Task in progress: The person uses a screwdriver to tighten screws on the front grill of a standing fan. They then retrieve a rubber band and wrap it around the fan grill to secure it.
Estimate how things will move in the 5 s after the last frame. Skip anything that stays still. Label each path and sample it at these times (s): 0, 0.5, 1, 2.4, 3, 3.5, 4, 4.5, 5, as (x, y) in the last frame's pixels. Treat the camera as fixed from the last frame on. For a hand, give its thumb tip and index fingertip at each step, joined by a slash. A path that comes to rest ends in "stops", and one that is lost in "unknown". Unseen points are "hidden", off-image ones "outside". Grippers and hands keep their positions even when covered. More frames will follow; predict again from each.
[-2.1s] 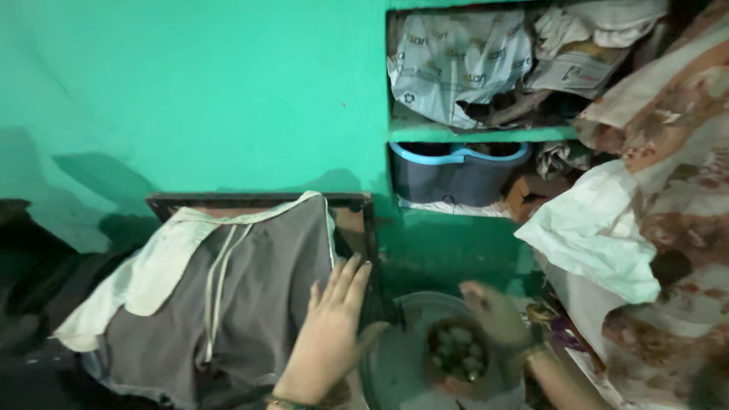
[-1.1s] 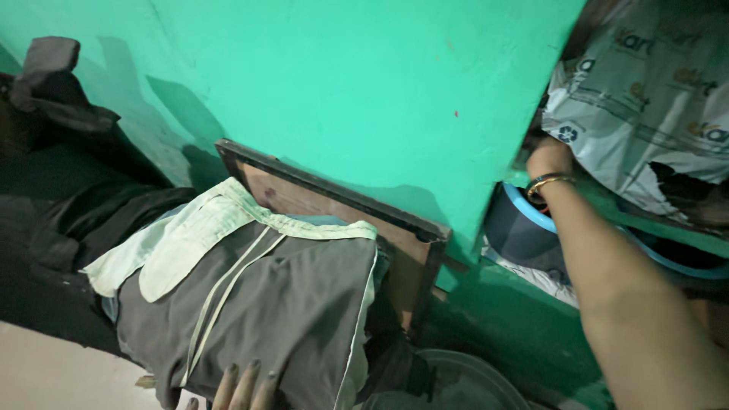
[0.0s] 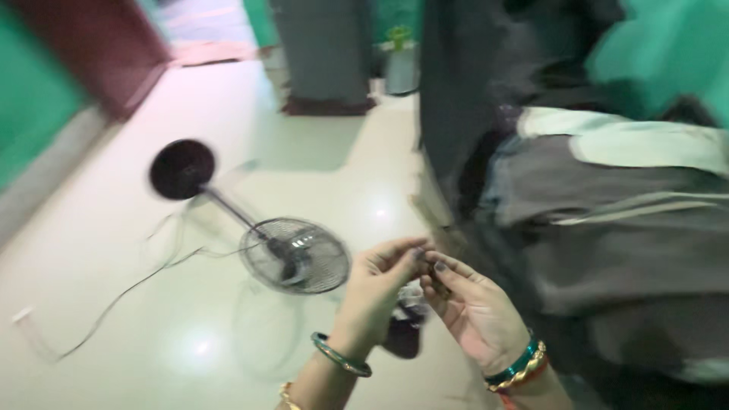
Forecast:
small metal screw: (424, 257) (236, 291) (76, 310) (80, 283) (216, 299) (236, 277) (235, 276) (231, 281) (235, 282)
left hand: (417, 255)/(428, 244) (218, 291)/(228, 286) (52, 311)/(53, 305) (48, 260)/(56, 259) (206, 293)/(208, 292) (226, 275)/(228, 275) (227, 274)/(230, 274) (218, 282)/(221, 280) (232, 280)/(233, 283)
right hand: (445, 267)/(431, 257) (255, 297)/(247, 290) (97, 305)/(96, 304) (102, 307)/(101, 306) (223, 309)/(225, 305) (243, 284)/(245, 280) (241, 279)/(242, 275) (239, 284)/(241, 283) (235, 286)/(236, 284)

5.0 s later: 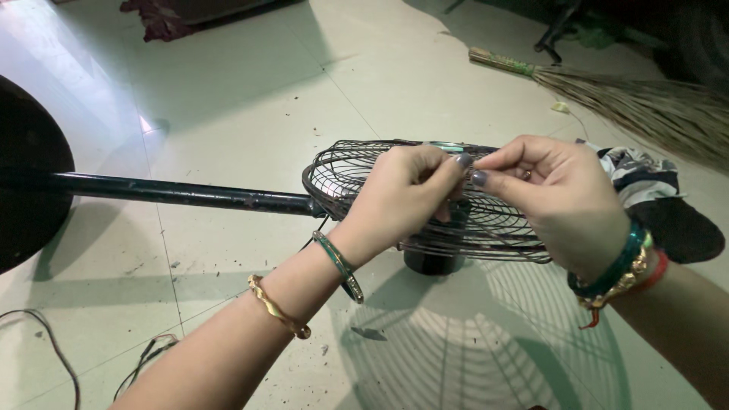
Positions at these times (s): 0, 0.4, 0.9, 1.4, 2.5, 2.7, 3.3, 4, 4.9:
black pedestal fan: (342, 205) (342, 205) (342, 205) (342, 205) (342, 205) (342, 205) (342, 205) (362, 199) (384, 198)
small metal screw: (470, 169) (475, 164) (485, 160) (492, 164) (535, 323) (520, 329) hidden hidden hidden
left hand: (463, 163)/(458, 182) (463, 164)/(460, 170) (468, 166)/(476, 151) (468, 199)/(470, 199) (527, 325)/(526, 317) (532, 335)/(533, 325) (528, 331)/(521, 319) (495, 260)/(491, 259) (488, 304)/(495, 296)
right hand: (486, 176)/(478, 171) (490, 174)/(482, 170) (501, 169)/(490, 160) (509, 176)/(497, 163) (538, 297)/(525, 311) (520, 312)/(502, 324) (608, 287)/(603, 283) (627, 286)/(619, 275) (619, 227)/(615, 222)

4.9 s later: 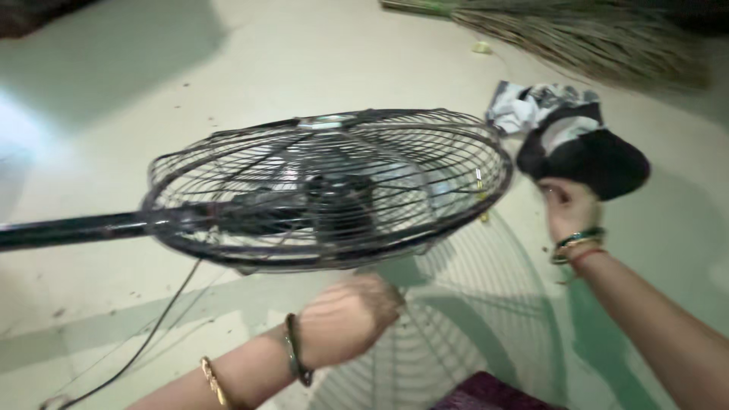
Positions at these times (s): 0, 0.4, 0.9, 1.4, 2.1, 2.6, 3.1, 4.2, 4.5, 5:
black pedestal fan: (256, 213) (256, 213) (255, 213) (260, 214) (266, 209) (269, 207) (268, 210) (269, 206) (277, 203) (290, 211)
small metal screw: hidden (496, 175) (369, 276) (367, 264) (368, 258) (372, 249) (374, 253) hidden hidden hidden
left hand: (392, 323)/(402, 311) (318, 301)/(321, 280) (311, 278)/(321, 248) (320, 279)/(326, 249) (323, 273)/(326, 248) (325, 272)/(328, 243) (319, 274)/(323, 249) (314, 291)/(309, 275) (326, 279)/(328, 270) (321, 281)/(323, 280)
right hand: (549, 190)/(544, 186) (515, 184)/(509, 171) (376, 289)/(377, 284) (384, 271)/(376, 274) (381, 267)/(386, 277) (382, 251)/(387, 242) (383, 258)/(391, 245) (376, 271)/(397, 262) (422, 285)/(421, 281) (509, 261)/(527, 276)

